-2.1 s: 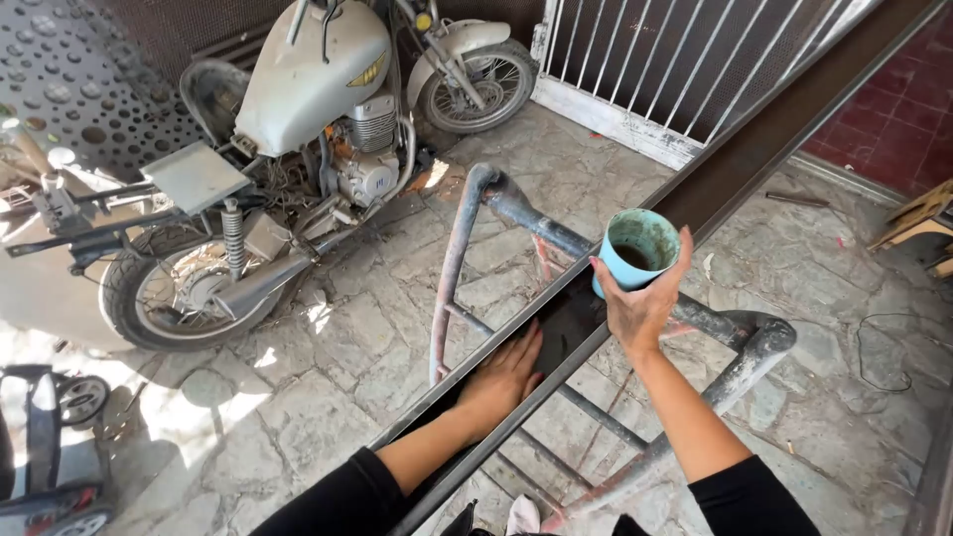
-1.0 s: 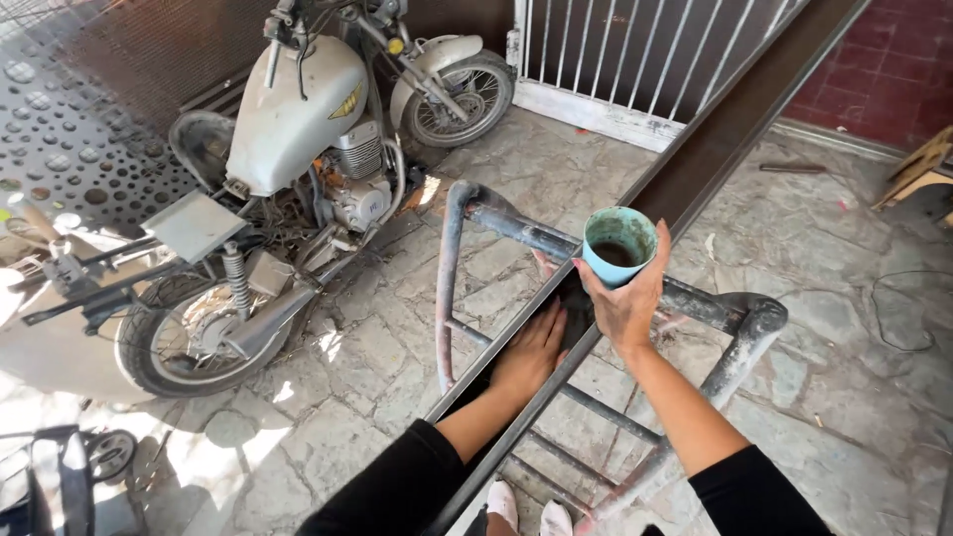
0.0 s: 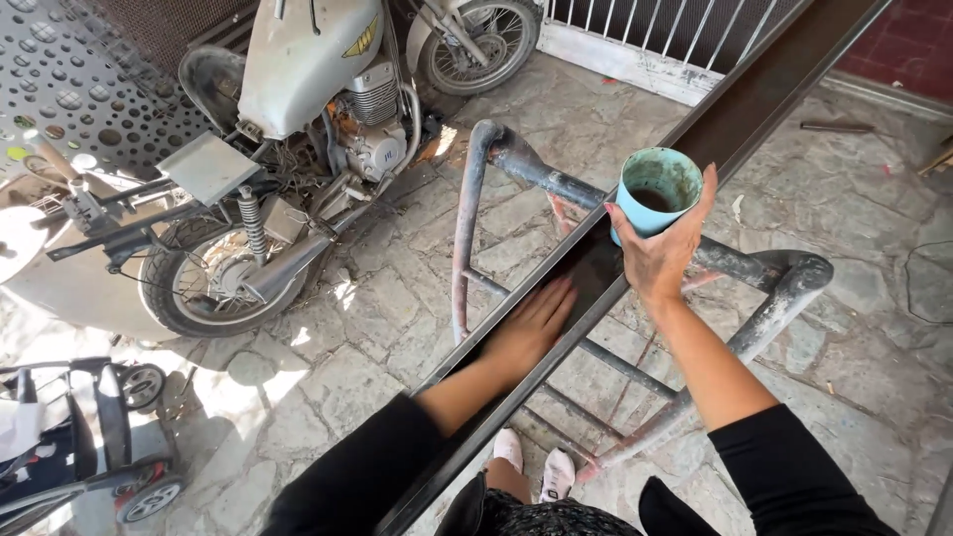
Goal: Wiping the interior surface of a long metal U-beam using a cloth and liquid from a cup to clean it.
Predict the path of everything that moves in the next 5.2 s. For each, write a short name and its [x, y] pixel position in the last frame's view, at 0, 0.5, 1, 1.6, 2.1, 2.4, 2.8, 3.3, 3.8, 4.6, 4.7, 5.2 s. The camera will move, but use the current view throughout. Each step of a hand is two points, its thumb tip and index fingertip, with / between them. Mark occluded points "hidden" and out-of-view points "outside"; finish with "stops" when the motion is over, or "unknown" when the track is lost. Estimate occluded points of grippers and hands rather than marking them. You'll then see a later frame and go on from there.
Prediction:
light blue plastic cup: [655, 195] [654, 195] [654, 194] [656, 189] [664, 193] [636, 209] [639, 196] stops
small dark wiping cloth: [572, 292] [478, 377] [480, 384] [586, 288] [382, 499] [376, 517] [541, 349] [401, 473] [421, 443] [529, 321] [551, 300] [552, 305]
left hand: [560, 337]/[574, 294] [476, 420]/[492, 376] [468, 432]/[492, 382] [576, 335]/[589, 295] outside/[389, 481] outside/[382, 497] [543, 383]/[544, 340] [403, 512]/[413, 463] [415, 483]/[421, 432] [524, 356]/[523, 306] [546, 331]/[545, 284] [555, 340]/[549, 281]
right hand: [602, 199]/[710, 163] [608, 205]/[710, 170] [607, 206]/[709, 167] [613, 201]/[709, 165] [629, 194]/[721, 183] [616, 222]/[657, 201] [622, 387]/[695, 365] outside outside/[696, 523] [823, 522]/[868, 507] [807, 507]/[852, 493] [735, 440]/[768, 436]

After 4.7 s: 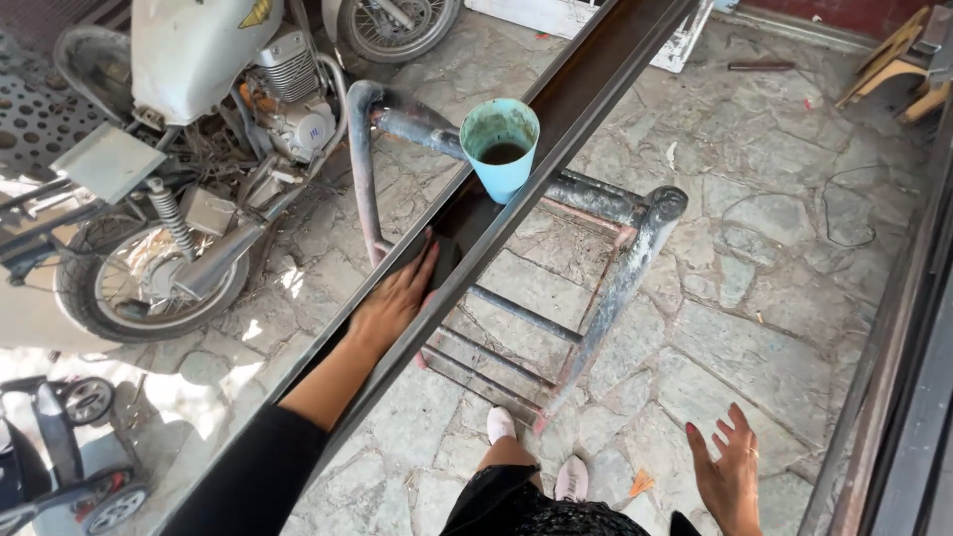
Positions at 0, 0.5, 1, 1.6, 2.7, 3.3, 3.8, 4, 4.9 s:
small dark wiping cloth: [441, 258] [437, 261] [415, 281] [345, 379] [458, 237] [490, 211] [451, 243] [460, 232] [469, 227]
left hand: [438, 288]/[435, 242] [442, 295]/[432, 238] [417, 320]/[409, 269] [339, 419]/[341, 369] [456, 272]/[467, 233] [469, 245]/[495, 200] [447, 277]/[463, 236] [447, 273]/[465, 226] [434, 278]/[466, 281]
right hand: [687, 422]/[730, 404] [630, 371]/[665, 364] [623, 380]/[658, 374] [555, 377]/[588, 358] [578, 365]/[601, 346] [610, 338]/[624, 323] [642, 357]/[658, 347] [633, 357]/[648, 344] [617, 360]/[630, 354]

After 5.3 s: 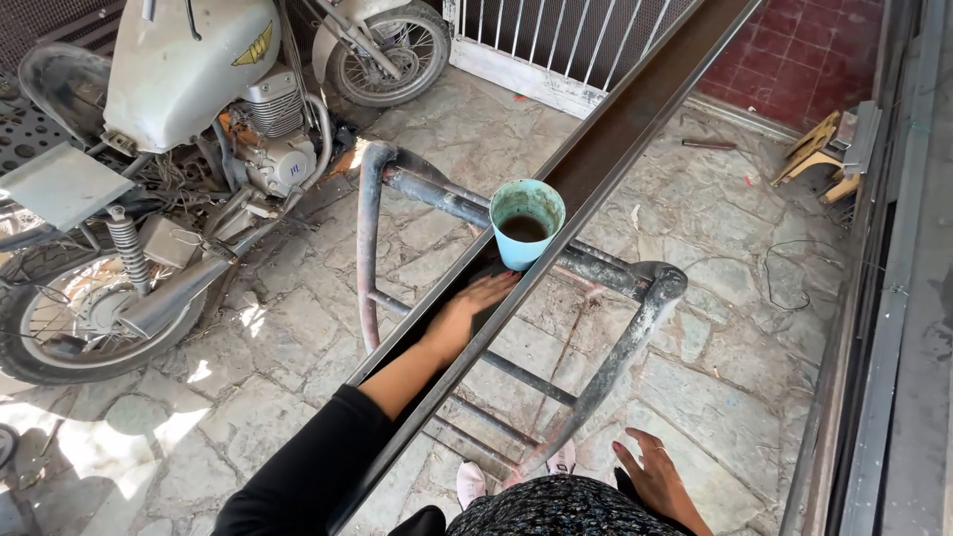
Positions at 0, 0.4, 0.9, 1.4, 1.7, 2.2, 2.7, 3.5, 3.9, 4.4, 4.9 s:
small dark wiping cloth: [485, 286] [459, 337] [444, 352] [400, 406] [331, 492] outside outside [288, 500] [327, 452] [375, 414] [445, 334]
left hand: [458, 317]/[517, 285] [440, 359]/[486, 318] [428, 368]/[480, 330] [369, 430]/[433, 382] [315, 502]/[377, 456] outside outside [283, 479]/[338, 460] [335, 454]/[367, 419] [381, 406]/[422, 375] [436, 348]/[477, 309]
right hand: [618, 443]/[626, 432] [627, 444]/[628, 440] [596, 444]/[600, 434] [570, 479]/[577, 464] [591, 497]/[596, 484] outside outside outside/[440, 493] [543, 507]/[518, 454] [656, 452]/[588, 419] [610, 330]/[588, 324]

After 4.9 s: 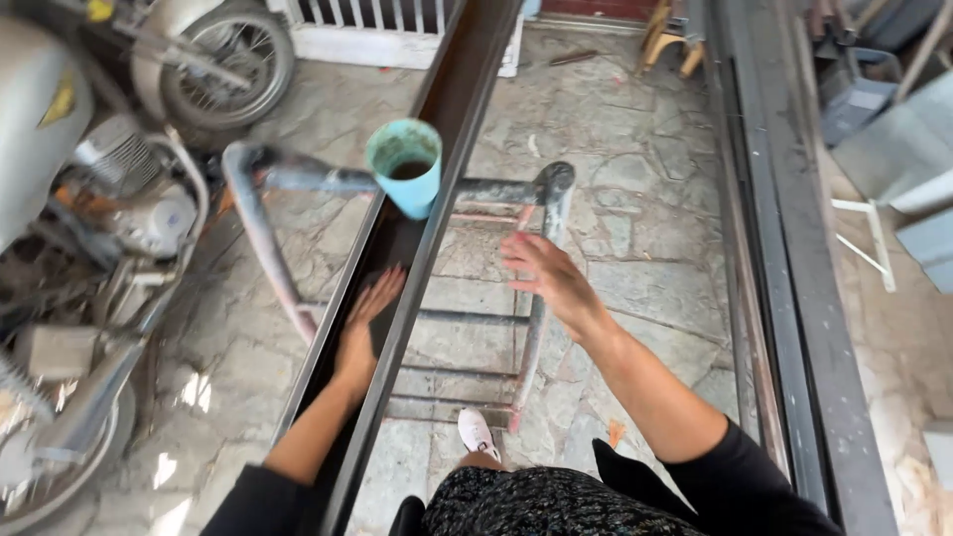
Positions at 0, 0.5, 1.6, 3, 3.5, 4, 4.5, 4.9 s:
light blue plastic cup: [407, 167] [407, 167] [419, 149] [444, 99] stops
small dark wiping cloth: [383, 310] [395, 284] [407, 260] [412, 270] [398, 289] [400, 270] stops
left hand: [380, 326]/[403, 273] [398, 303]/[410, 261] [427, 288]/[429, 240] [428, 295]/[428, 242] [397, 333]/[398, 281] [416, 314]/[406, 262] [417, 308]/[410, 263] [419, 298]/[412, 256]
right hand: [518, 234]/[504, 242] [495, 131]/[483, 131] [396, 165]/[424, 97] [412, 113]/[453, 55] stops

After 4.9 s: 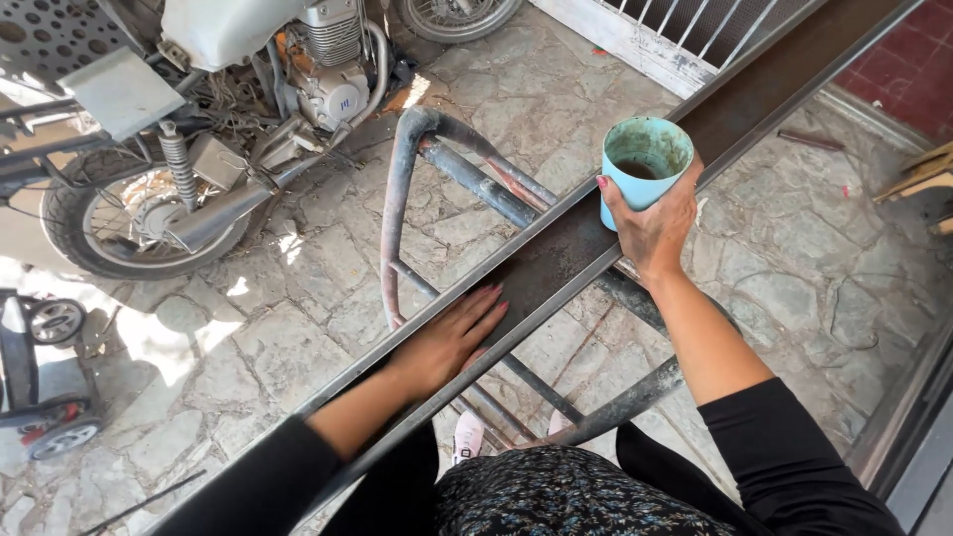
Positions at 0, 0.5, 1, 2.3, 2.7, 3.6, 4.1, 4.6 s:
light blue plastic cup: [643, 167] [643, 169] [639, 170] [640, 173] [631, 180] [627, 183] [634, 171] [643, 173]
small dark wiping cloth: [494, 305] [493, 304] [501, 298] [387, 391] [334, 459] [414, 380] [428, 376] [432, 374]
left hand: [488, 346]/[508, 305] [491, 348]/[509, 308] [501, 342]/[508, 294] [382, 438]/[399, 383] [315, 499]/[338, 440] [400, 428]/[421, 378] [424, 413]/[438, 360] [428, 403]/[443, 353]
right hand: [599, 177]/[684, 144] [598, 179]/[681, 145] [606, 176]/[676, 147] [612, 176]/[687, 147] [621, 175]/[671, 157] [622, 174]/[657, 157] [612, 178]/[679, 145] [612, 175]/[688, 148]

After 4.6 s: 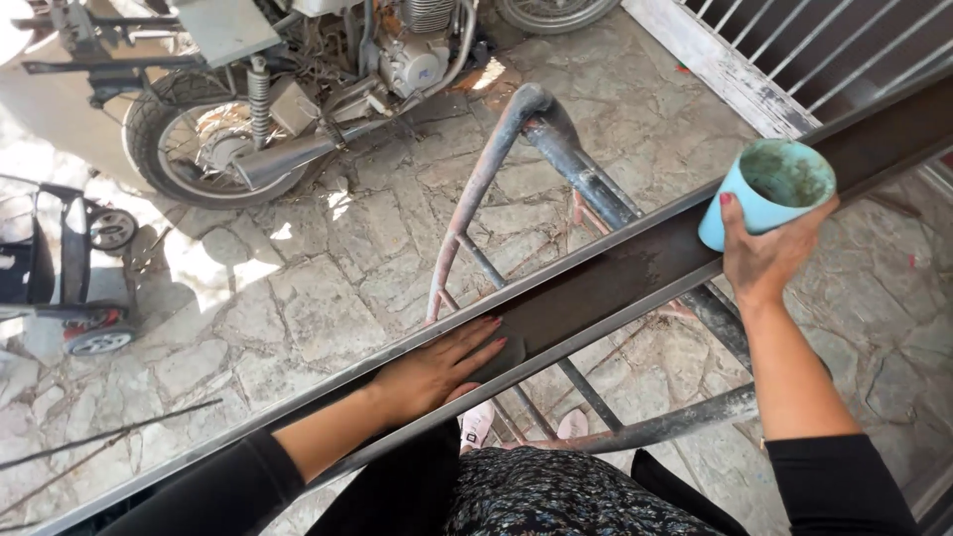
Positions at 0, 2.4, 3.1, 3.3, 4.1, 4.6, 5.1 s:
light blue plastic cup: [770, 191] [754, 208] stops
small dark wiping cloth: [499, 351] [383, 417] [493, 353] [572, 297] [449, 371] [650, 263] [652, 267]
left hand: [490, 379]/[514, 333] [362, 457]/[387, 417] [476, 384]/[501, 353] [563, 335]/[586, 298] [410, 400]/[450, 369] [627, 295]/[650, 256] [618, 316]/[636, 312]
right hand: [728, 188]/[819, 173] outside outside outside outside [655, 493]/[688, 476] [721, 432]/[738, 409]

